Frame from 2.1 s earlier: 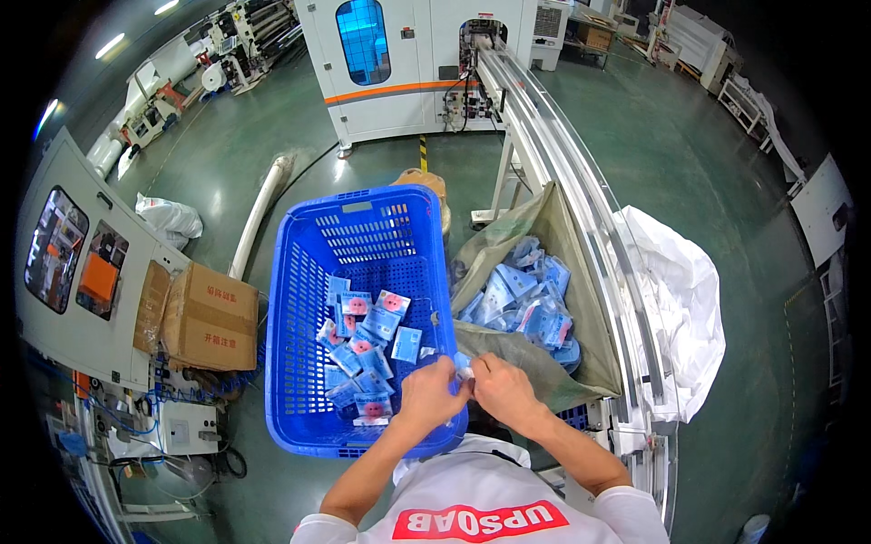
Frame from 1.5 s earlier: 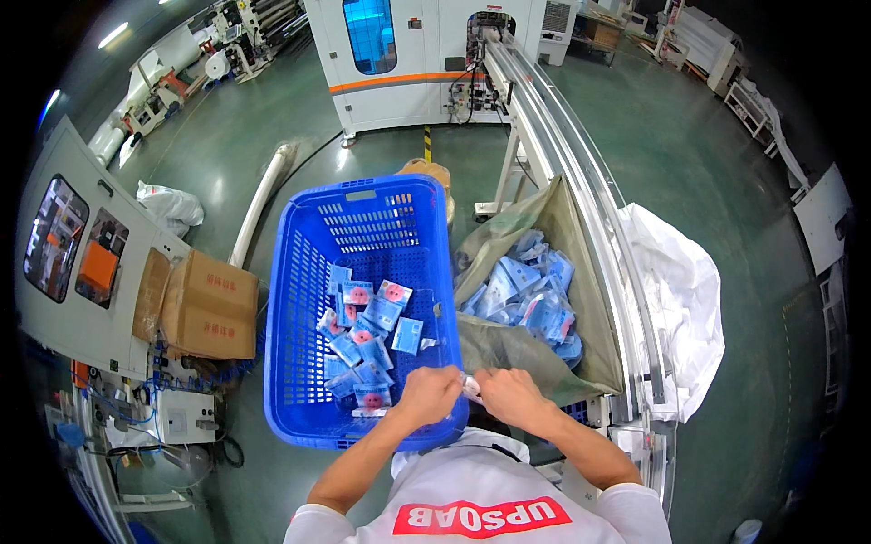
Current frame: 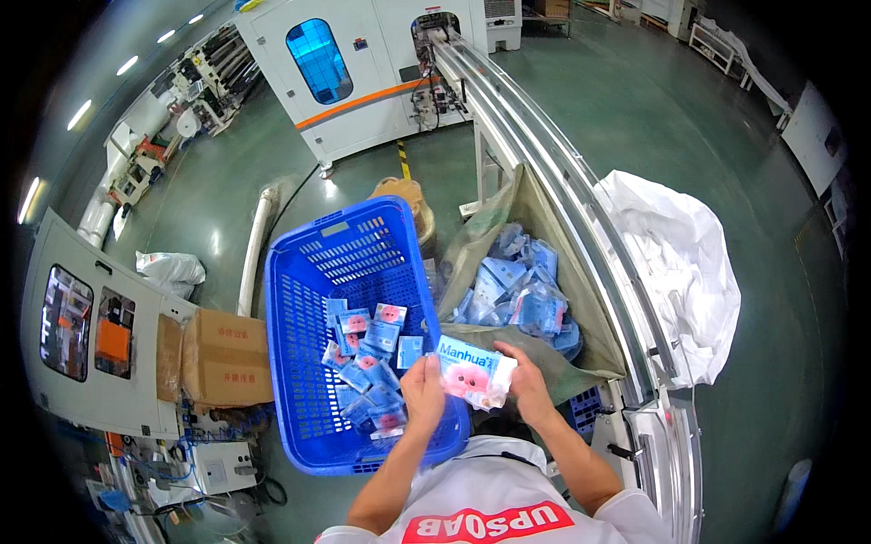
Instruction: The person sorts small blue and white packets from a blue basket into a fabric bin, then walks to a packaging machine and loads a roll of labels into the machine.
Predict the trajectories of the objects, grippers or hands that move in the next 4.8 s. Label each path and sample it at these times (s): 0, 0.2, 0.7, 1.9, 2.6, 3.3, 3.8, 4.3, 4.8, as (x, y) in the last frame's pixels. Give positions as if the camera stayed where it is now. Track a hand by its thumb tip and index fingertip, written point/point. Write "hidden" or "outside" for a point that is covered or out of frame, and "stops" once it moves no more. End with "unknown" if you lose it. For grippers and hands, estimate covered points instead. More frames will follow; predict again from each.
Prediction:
blue Manhua tissue packet wrapper: (471, 373) (475, 369) (441, 340) hidden hidden hidden hidden hidden hidden
white tissue stack: (504, 379) (511, 369) (593, 326) hidden hidden hidden hidden hidden hidden
green woven sack: (525, 280) (525, 280) (525, 280) (525, 280) (525, 280) (512, 295) (512, 303) (514, 293) (525, 292)
left hand: (434, 357)/(442, 374) (440, 354)/(444, 375) (412, 329)/(416, 342) (443, 336)/(425, 319) (432, 341)/(416, 333) (414, 340)/(416, 341) (400, 336)/(403, 338) (396, 347)/(400, 344) (395, 344)/(395, 344)
right hand: (504, 365)/(498, 350) (497, 369)/(501, 364) (616, 323)/(610, 322) (491, 330)/(501, 291) (501, 366)/(502, 359) (493, 314)/(506, 286) (502, 352)/(507, 345) (466, 322)/(481, 323) (433, 383)/(441, 373)

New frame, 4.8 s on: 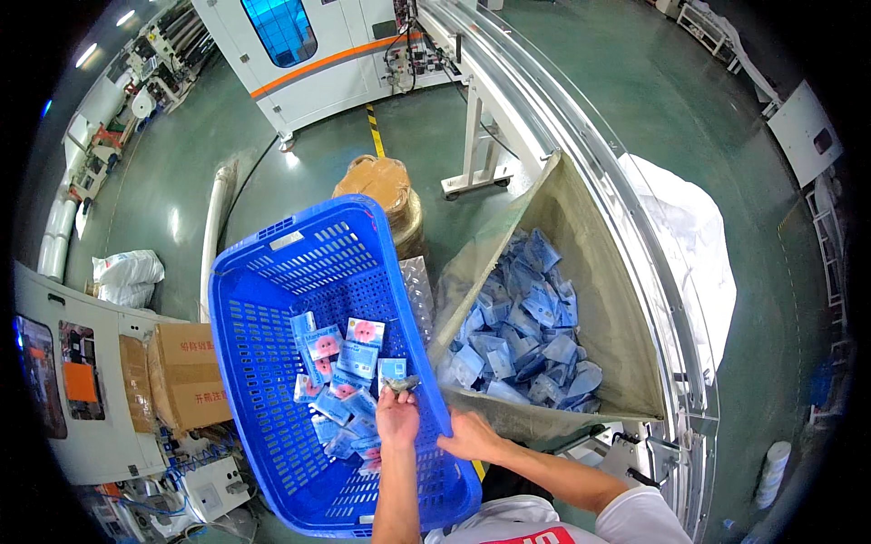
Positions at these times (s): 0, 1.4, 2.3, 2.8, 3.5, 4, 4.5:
left hand: (387, 387)/(387, 387) (423, 368)/(417, 365) (448, 392)/(422, 369) (459, 393)/(419, 365) (460, 392)/(420, 371) (462, 392)/(422, 367) (421, 356)/(423, 354)
right hand: (442, 437)/(448, 419) (433, 359)/(423, 354) (446, 346)/(452, 345) (444, 358)/(435, 351) (446, 354)/(440, 351) (439, 347)/(434, 344) (434, 361)/(429, 358)

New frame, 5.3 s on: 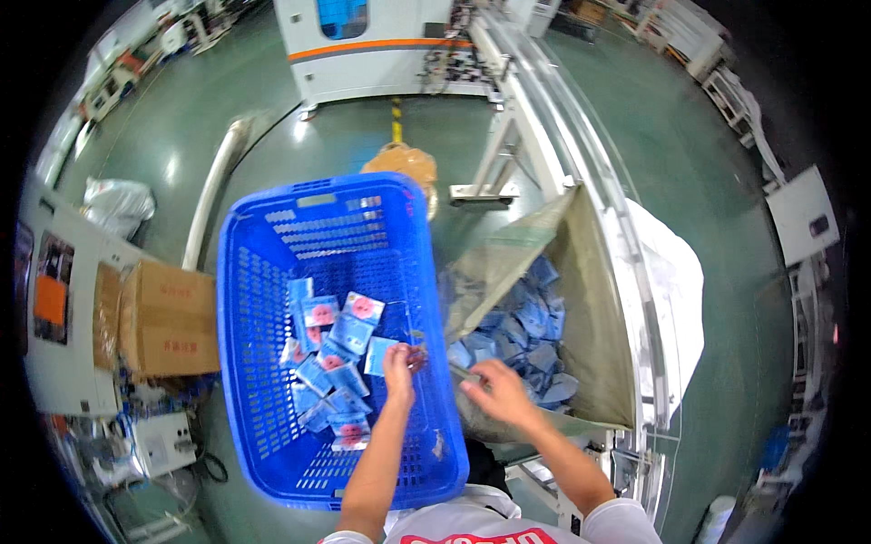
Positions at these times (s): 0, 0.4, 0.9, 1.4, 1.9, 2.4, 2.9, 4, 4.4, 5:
blue and pink tissue packet wrapper: (347, 404) (349, 393) (351, 381) (363, 396) (453, 431) (491, 453) (494, 416) (531, 338) (552, 343) (552, 343)
white tissue stack: hidden hidden hidden hidden hidden hidden (522, 417) (422, 426) (475, 429) (731, 322)
left hand: (404, 344)/(411, 347) (367, 330)/(374, 342) (352, 390)/(337, 368) (357, 417)/(353, 412) (448, 445)/(444, 435) (494, 466)/(493, 455) (526, 453)/(508, 448) (401, 433)/(423, 401) (489, 449)/(477, 412) (359, 424)/(349, 409)
right hand: (468, 386)/(475, 374) (439, 428)/(454, 395) (451, 442)/(472, 406) (418, 427)/(411, 422) (467, 448)/(465, 430) (528, 468)/(521, 463) (535, 433)/(545, 419) (593, 342)/(587, 336) (540, 403)/(546, 372) (679, 350)/(671, 341)

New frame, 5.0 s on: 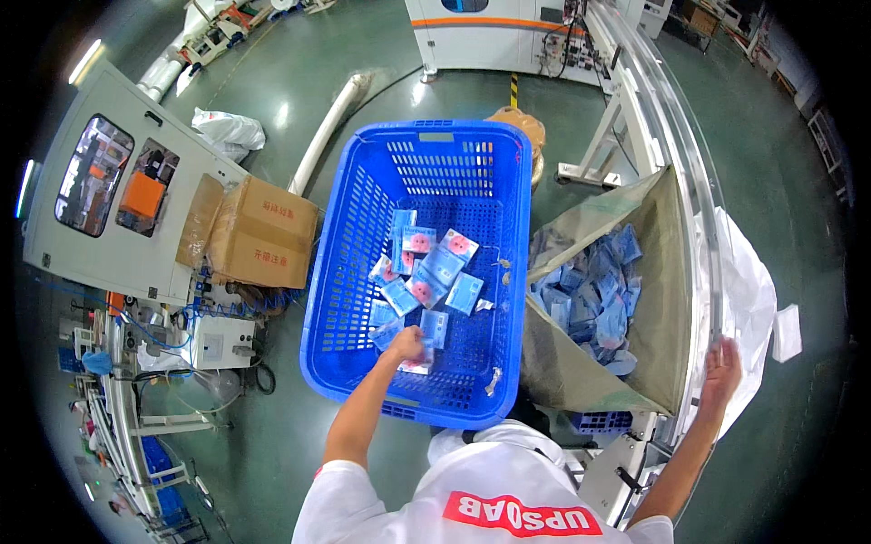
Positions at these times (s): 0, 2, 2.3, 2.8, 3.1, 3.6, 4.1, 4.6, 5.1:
blue and pink tissue packet wrapper: (416, 356) (543, 386) (545, 382) (535, 341) (541, 376) (542, 368) (633, 303) (609, 328) hidden
white tissue stack: hidden (551, 355) (547, 363) (527, 349) (517, 358) (510, 351) (491, 326) (717, 330) hidden
left hand: (427, 349)/(421, 335) (558, 403)/(541, 405) (550, 409)/(531, 409) (553, 365)/(537, 331) (529, 364)/(542, 349) (498, 346)/(524, 331) (488, 327)/(489, 309) (479, 350)/(476, 332) (416, 372)/(418, 364)
right hand: (736, 348)/(731, 339) (554, 343)/(545, 347) (541, 346)/(533, 350) (556, 349)/(547, 357) (569, 370)/(542, 363) (560, 387)/(545, 386) (620, 325)/(631, 325) (722, 348)/(719, 342) (651, 363)/(652, 358)

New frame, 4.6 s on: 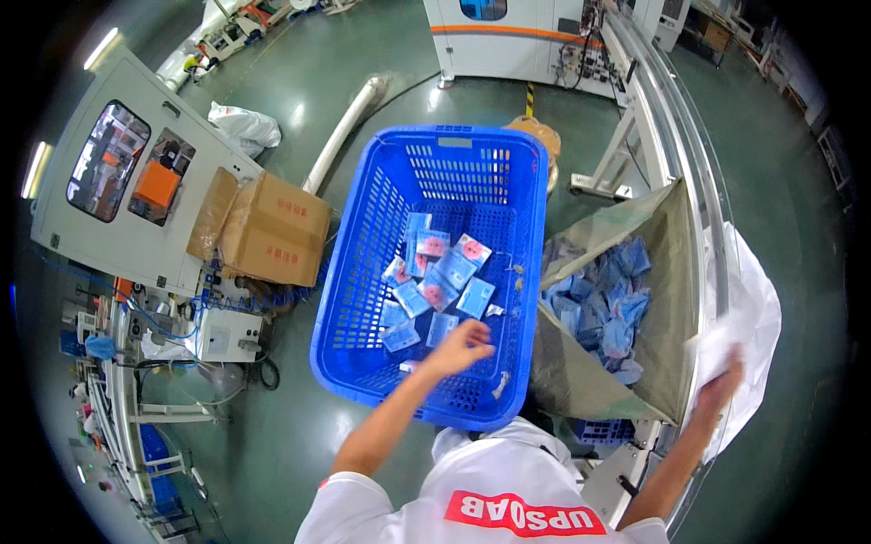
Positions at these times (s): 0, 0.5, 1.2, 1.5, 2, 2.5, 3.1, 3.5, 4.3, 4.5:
blue and pink tissue packet wrapper: (410, 366) (428, 370) (519, 363) (529, 364) (535, 368) (555, 380) (559, 369) (639, 285) (617, 337) (617, 337)
white tissue stack: hidden hidden hidden hidden hidden (582, 369) (534, 376) (496, 331) (771, 303) hidden
left hand: (489, 353)/(486, 335) (424, 375)/(426, 367) (507, 372)/(500, 359) (534, 374)/(525, 368) (540, 375)/(542, 372) (574, 413)/(566, 407) (541, 372)/(546, 359) (473, 326)/(485, 308) (418, 336)/(412, 324) (401, 348)/(398, 335)
right hand: (726, 357)/(723, 352) (657, 370)/(657, 365) (538, 361)/(525, 352) (545, 375)/(542, 372) (579, 380)/(589, 363) (575, 346)/(568, 347) (601, 351)/(596, 345) (664, 323)/(663, 317) (727, 349)/(723, 344) (663, 346)/(664, 340)

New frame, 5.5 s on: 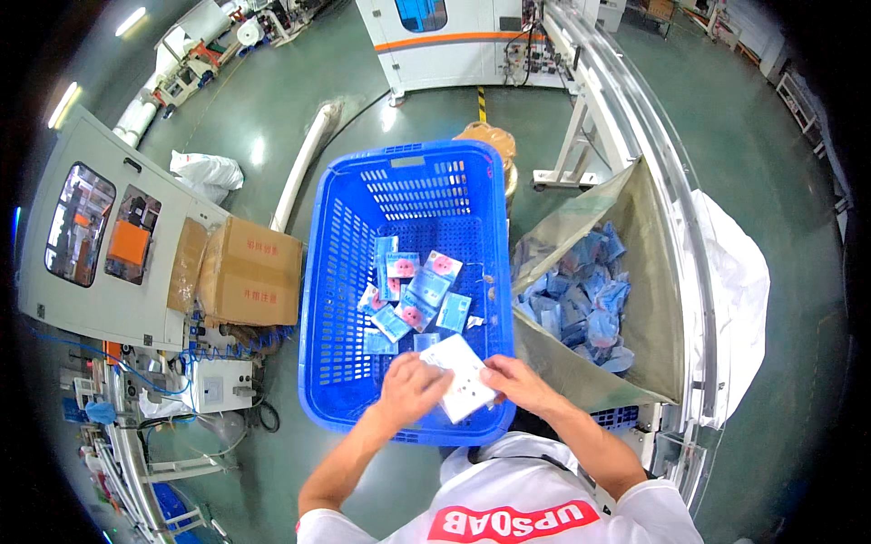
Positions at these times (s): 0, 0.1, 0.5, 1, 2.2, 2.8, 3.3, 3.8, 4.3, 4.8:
blue and white tissue packet wrapper: (459, 377) (474, 382) (507, 400) (534, 389) (551, 368) (589, 339) hidden hidden hidden hidden
white tissue stack: hidden hidden hidden hidden (543, 420) (470, 346) (581, 378) hidden hidden hidden
blue and white tissue packet: (426, 343) (426, 343) (426, 343) (426, 343) (426, 343) (426, 343) (426, 343) (432, 353) (450, 344) (499, 386)
left hand: (439, 386)/(448, 376) (451, 390)/(458, 379) (505, 409)/(493, 375) (539, 400)/(525, 386) (521, 402)/(539, 396) (451, 351)/(469, 328) (561, 376)/(554, 355) (440, 360)/(419, 357) (444, 362)/(435, 348) (470, 388)/(465, 372)
right hand: (483, 375)/(482, 376) (491, 378)/(489, 380) (525, 405)/(522, 380) (546, 400)/(560, 399) (557, 367)/(548, 366) (623, 334)/(620, 326) (592, 359)/(594, 350) (658, 347)/(658, 343) (532, 360)/(525, 364) (509, 402)/(505, 380)

